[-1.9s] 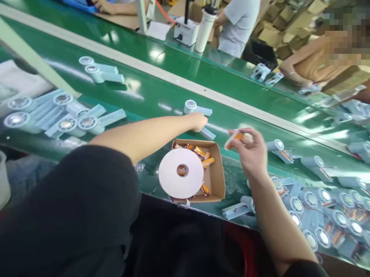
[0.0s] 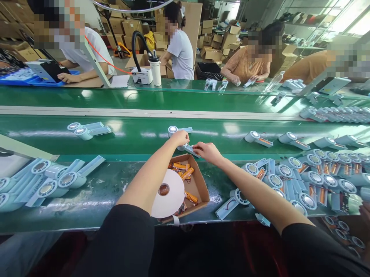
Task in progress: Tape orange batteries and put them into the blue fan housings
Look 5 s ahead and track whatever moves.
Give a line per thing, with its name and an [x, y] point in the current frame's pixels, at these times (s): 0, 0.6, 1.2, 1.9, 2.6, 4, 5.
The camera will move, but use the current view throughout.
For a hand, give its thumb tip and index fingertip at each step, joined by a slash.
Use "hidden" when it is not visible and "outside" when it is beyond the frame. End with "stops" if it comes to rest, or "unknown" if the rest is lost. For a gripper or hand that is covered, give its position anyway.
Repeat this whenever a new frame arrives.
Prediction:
white tape roll: [165, 192] [165, 192] [152, 189] [142, 192] [160, 198] [173, 195] [164, 189]
blue fan housing: [187, 148] [191, 145] [247, 147] stops
orange battery: [194, 150] [204, 157] [223, 171] stops
orange battery: hidden hidden hidden [186, 186] [228, 260] [242, 213] hidden
left hand: [190, 141]/[187, 140] [190, 146]/[190, 141] [154, 215]/[157, 194] [155, 210]/[144, 194] [153, 215]/[162, 203] [176, 207]/[180, 193] [236, 218]/[238, 224]
right hand: [194, 148]/[191, 148] [196, 152]/[193, 148] [185, 186]/[185, 180] [186, 173]/[180, 172] [207, 197]/[217, 186] [201, 184]/[206, 169] [203, 225]/[205, 222]

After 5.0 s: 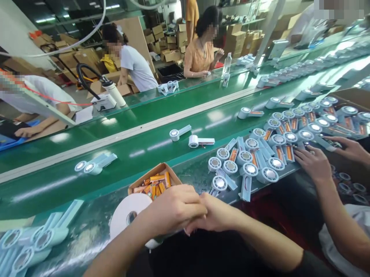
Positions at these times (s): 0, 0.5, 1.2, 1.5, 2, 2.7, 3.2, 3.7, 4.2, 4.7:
white tape roll: [131, 218] [131, 218] [131, 218] [131, 218] [131, 218] [133, 221] [103, 242] [102, 251] [121, 232] [132, 234]
blue fan housing: [179, 133] [187, 133] [164, 152] [164, 152] [154, 153] [137, 178] stops
orange battery: hidden hidden [119, 149] [138, 150] [140, 159] [144, 179] stops
left hand: [201, 216]/[206, 221] [184, 138]/[182, 134] [167, 152]/[165, 150] [169, 150]/[167, 148] [172, 145]/[170, 143] [136, 226]/[146, 209] [137, 233]/[126, 221] [140, 236]/[126, 222] [137, 237]/[138, 218] [131, 245]/[146, 222]

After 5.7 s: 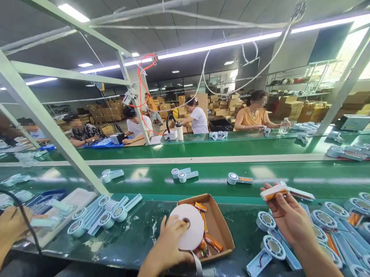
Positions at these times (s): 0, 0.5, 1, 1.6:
blue fan housing: [187, 176] [192, 176] [197, 180] [200, 178]
orange battery: [275, 192] [247, 190] [225, 188] [206, 180]
left hand: [194, 263]/[191, 231] [192, 184]/[192, 180] [196, 189]/[195, 186] [203, 179]/[202, 177]

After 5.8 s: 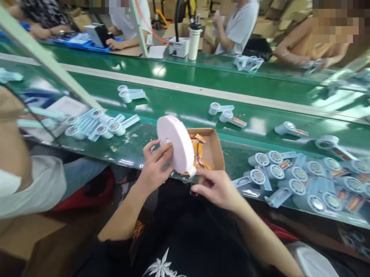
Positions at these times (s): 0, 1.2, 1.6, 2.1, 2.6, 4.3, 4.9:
white tape roll: [175, 144] [192, 148] [198, 160] [190, 151] stops
blue fan housing: [220, 109] [220, 109] [220, 109] [220, 109] [211, 123] [222, 120] [230, 121]
orange battery: hidden [216, 148] [237, 140] [309, 151] [282, 138] hidden hidden
left hand: [172, 159]/[178, 147] [170, 158]/[194, 151] [190, 175]/[198, 165] [224, 117]/[225, 110] [212, 122]/[211, 119] [223, 123]/[223, 118] [204, 141]/[209, 132]

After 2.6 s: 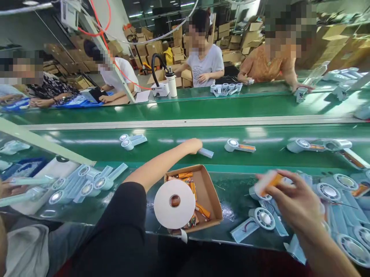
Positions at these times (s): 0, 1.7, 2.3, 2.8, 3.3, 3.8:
white tape roll: [175, 203] [175, 203] [176, 205] [162, 204] [165, 208] [169, 212]
blue fan housing: [203, 152] [206, 150] [210, 148] [248, 153] stops
orange battery: [269, 182] hidden hidden hidden [257, 157] [257, 157]
left hand: [202, 154]/[201, 150] [212, 154]/[211, 148] [193, 187]/[197, 173] [163, 230]/[168, 210] unknown
right hand: [263, 185]/[270, 173] [210, 157]/[208, 155] [210, 157]/[212, 156] [207, 174]/[207, 171] [200, 209]/[201, 197] [213, 225]/[215, 205]

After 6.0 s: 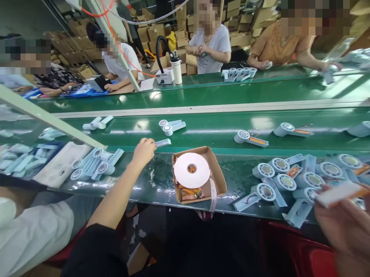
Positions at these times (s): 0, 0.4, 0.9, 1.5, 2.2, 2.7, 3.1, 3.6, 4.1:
white tape roll: [191, 170] [191, 170] [191, 170] [193, 167] [161, 162] [178, 174] [179, 171] [186, 167] [189, 166]
blue fan housing: [158, 144] [210, 137] [211, 135] [217, 136] [227, 147] stops
orange battery: hidden [224, 130] [213, 133] [218, 138] [233, 151] stops
orange battery: hidden hidden hidden hidden hidden [208, 168] [207, 170] [215, 166] [219, 162]
left hand: [157, 149]/[160, 150] [210, 138]/[206, 137] [213, 134]/[211, 132] [195, 179]/[197, 165] [174, 180]/[164, 164] [172, 189]/[181, 177] [178, 187]/[185, 176] [181, 183]/[195, 171] [186, 183]/[197, 171]

